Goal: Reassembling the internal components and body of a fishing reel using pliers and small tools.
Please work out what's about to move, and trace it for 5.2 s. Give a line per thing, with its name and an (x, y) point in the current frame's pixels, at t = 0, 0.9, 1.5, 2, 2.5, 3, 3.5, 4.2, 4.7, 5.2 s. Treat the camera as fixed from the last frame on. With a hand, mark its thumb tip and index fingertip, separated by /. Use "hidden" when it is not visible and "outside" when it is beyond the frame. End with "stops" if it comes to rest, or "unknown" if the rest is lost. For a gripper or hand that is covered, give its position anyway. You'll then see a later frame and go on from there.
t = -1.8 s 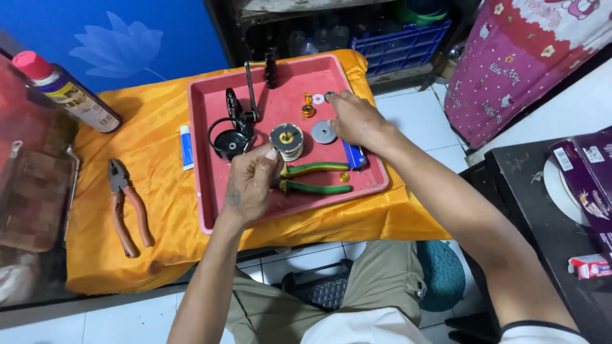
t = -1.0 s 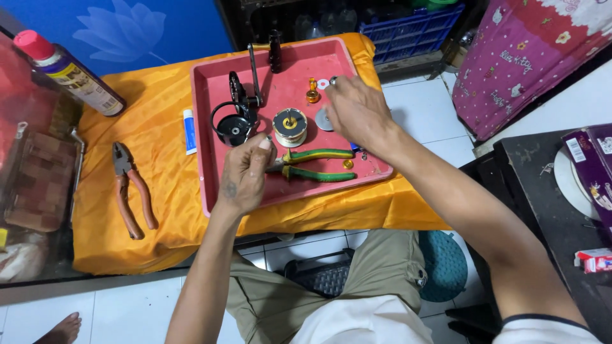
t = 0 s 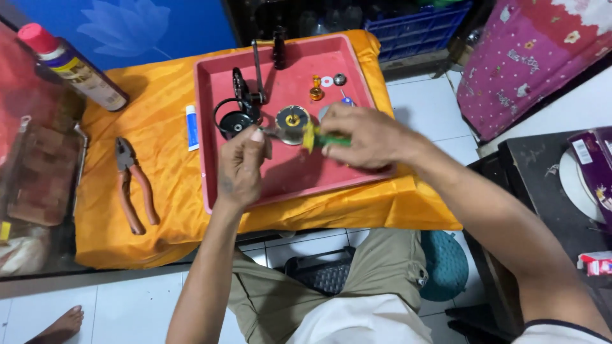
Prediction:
green and yellow pliers: (318, 139) (346, 122) (327, 133) (331, 135) (326, 146) (322, 158) (322, 150) (322, 133) (321, 124) (323, 125)
clear-handled screwdriver: hidden (237, 188) (231, 187) (238, 193) (225, 188) (218, 188) (215, 180) stops
small metal reel part: (261, 129) (313, 146) (316, 151) (319, 152) hidden hidden hidden (314, 154) (316, 148) (316, 147)
left hand: (260, 134)/(272, 158) (310, 154)/(301, 164) (314, 156)/(299, 169) (311, 159)/(301, 178) (316, 164)/(295, 184) (310, 177)/(297, 180) (309, 170)/(289, 179) (307, 163)/(297, 165) (308, 158)/(308, 150) (305, 154)/(308, 154)
right hand: (330, 150)/(323, 140) (342, 144)/(345, 138) (320, 151)/(321, 145) (322, 153)/(325, 148) (324, 160)/(329, 153) (325, 166)/(328, 159) (324, 158)/(329, 153) (318, 149)/(321, 148) (318, 146)/(323, 148) (320, 146)/(327, 148)

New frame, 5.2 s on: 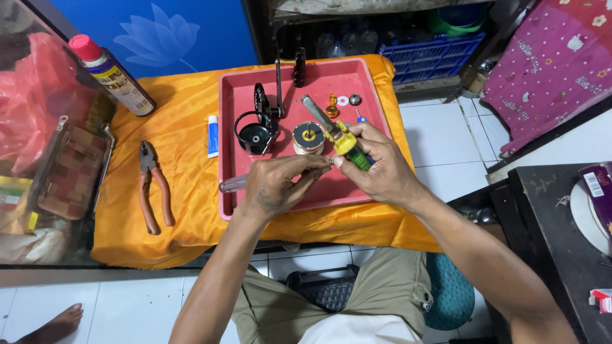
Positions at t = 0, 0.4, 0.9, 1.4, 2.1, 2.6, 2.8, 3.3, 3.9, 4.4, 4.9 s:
green and yellow pliers: (343, 141) (344, 144) (342, 146) (339, 141) (340, 144) (343, 145) (343, 146) (343, 150) (342, 151) (380, 161) (385, 159)
left hand: (321, 167)/(325, 167) (320, 168)/(324, 168) (318, 165)/(322, 166) (313, 161)/(320, 164) (318, 167)/(319, 165) (321, 166)/(323, 164) (322, 164)/(325, 165) (322, 165)/(328, 161) (322, 167)/(324, 169) (315, 166)/(306, 171) (315, 167)/(306, 175)
right hand: (336, 160)/(342, 162) (337, 160)/(340, 158) (337, 160)/(339, 155) (334, 157)/(336, 156) (333, 161)/(336, 158) (336, 160)/(338, 157) (334, 161)/(337, 157) (337, 159)/(340, 155) (336, 160)/(342, 154) (379, 171)/(382, 163) (384, 164)/(391, 159)

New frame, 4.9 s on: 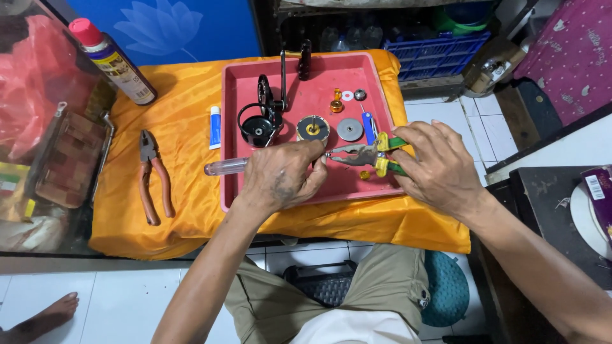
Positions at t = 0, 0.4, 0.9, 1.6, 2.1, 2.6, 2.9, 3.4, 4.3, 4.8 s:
green and yellow pliers: (390, 156) (392, 158) (397, 158) (392, 159) (391, 163) (392, 169) (393, 174) (394, 182) (397, 191) (392, 199)
clear-handled screwdriver: (231, 166) (231, 165) (231, 166) (230, 168) (228, 165) (231, 160) (233, 157) (231, 152) (237, 144) (241, 141)
small metal reel part: (328, 155) (329, 158) (329, 157) (329, 161) (328, 166) (332, 167) (333, 167) (333, 169) (335, 176) (331, 171)
left hand: (320, 161)/(310, 169) (322, 164)/(311, 168) (320, 164)/(311, 168) (319, 168)/(308, 173) (321, 174)/(306, 177) (325, 175)/(310, 176) (324, 172)/(313, 175) (324, 171)/(315, 172) (320, 170)/(314, 173) (321, 167)/(316, 168)
right hand: (388, 160)/(396, 155) (388, 164)/(399, 157) (398, 164)/(404, 159) (393, 167)/(399, 157) (395, 166)/(405, 163) (396, 178)/(405, 171) (400, 186)/(401, 179) (402, 194)/(398, 191) (403, 206)/(404, 218) (407, 214)/(404, 221)

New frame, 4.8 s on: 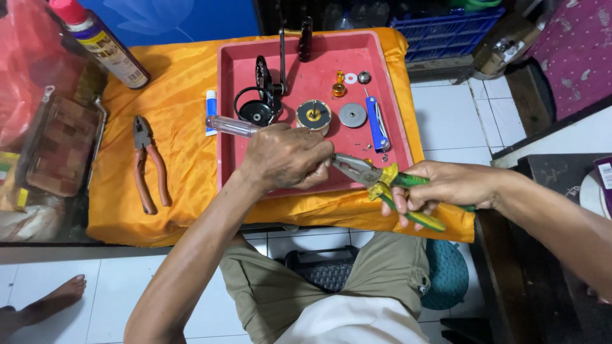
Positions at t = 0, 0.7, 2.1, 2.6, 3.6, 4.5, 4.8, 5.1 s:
green and yellow pliers: (396, 188) (403, 159) (404, 159) (403, 146) (326, 161) (324, 163) stops
clear-handled screwdriver: (237, 127) (247, 138) (247, 140) (233, 139) (245, 160) stops
small metal reel part: (333, 160) (326, 155) (335, 148) (329, 145) (316, 138) (311, 132) (309, 131) (306, 130)
left hand: (323, 155)/(317, 155) (318, 155)/(309, 161) (328, 152)/(333, 147) (324, 149)/(324, 146) (315, 138)/(327, 141) (308, 132)/(319, 130) (306, 132)/(315, 132) (302, 129)/(312, 129)
right hand: (411, 204)/(408, 212) (422, 178)/(409, 160) (400, 178)/(397, 165) (413, 154)/(407, 147) (337, 176)/(336, 164) (329, 180)/(330, 165) (329, 180)/(329, 165) (331, 178)/(330, 170)

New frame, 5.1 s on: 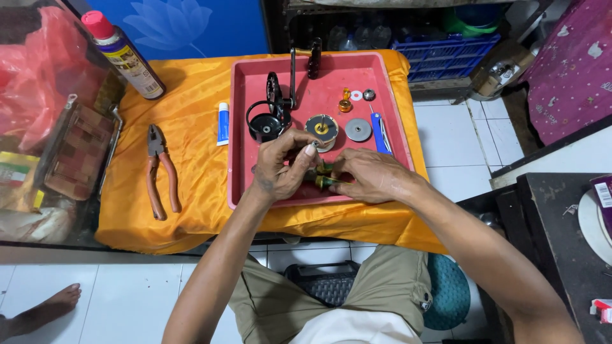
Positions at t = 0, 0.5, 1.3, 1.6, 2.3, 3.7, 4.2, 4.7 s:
clear-handled screwdriver: (255, 169) (257, 168) (253, 175) (249, 174) (257, 165) (262, 159) stops
small metal reel part: (317, 144) (326, 150) (333, 156) (335, 153) (340, 149) stops
left hand: (313, 143)/(322, 144) (322, 154)/(326, 147) (329, 160)/(331, 154) (322, 158)/(327, 153) (333, 168)/(336, 157) (341, 150)/(341, 147) stops
right hand: (337, 192)/(336, 184) (336, 166)/(330, 147) (341, 153)/(332, 148) (362, 140)/(356, 134) (342, 149)/(342, 141) (345, 149)/(338, 142) (346, 150)/(342, 145) (346, 150)/(341, 146)

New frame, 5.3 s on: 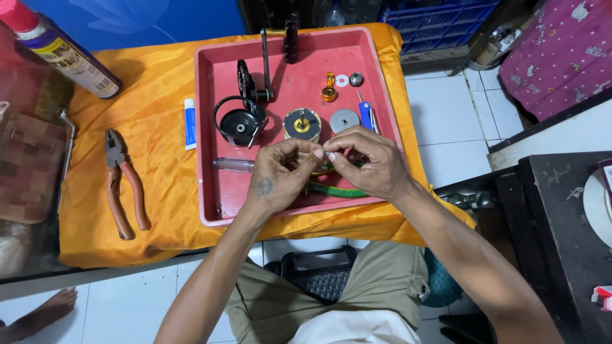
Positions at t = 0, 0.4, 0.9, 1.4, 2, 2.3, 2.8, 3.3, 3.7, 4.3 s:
left hand: (327, 154)/(329, 150) (322, 153)/(326, 150) (323, 159)/(322, 145) (321, 158)/(323, 145) (317, 157)/(320, 142) (319, 155)/(319, 143) (317, 155)/(315, 145) (317, 160)/(320, 152) stops
right hand: (328, 152)/(326, 151) (330, 150)/(326, 150) (329, 151)/(323, 151) (327, 154)/(323, 156) (326, 151)/(321, 148) (324, 153)/(318, 149) (325, 155)/(322, 152) (325, 158)/(322, 157) (330, 148)/(327, 144) (372, 146)/(368, 141)

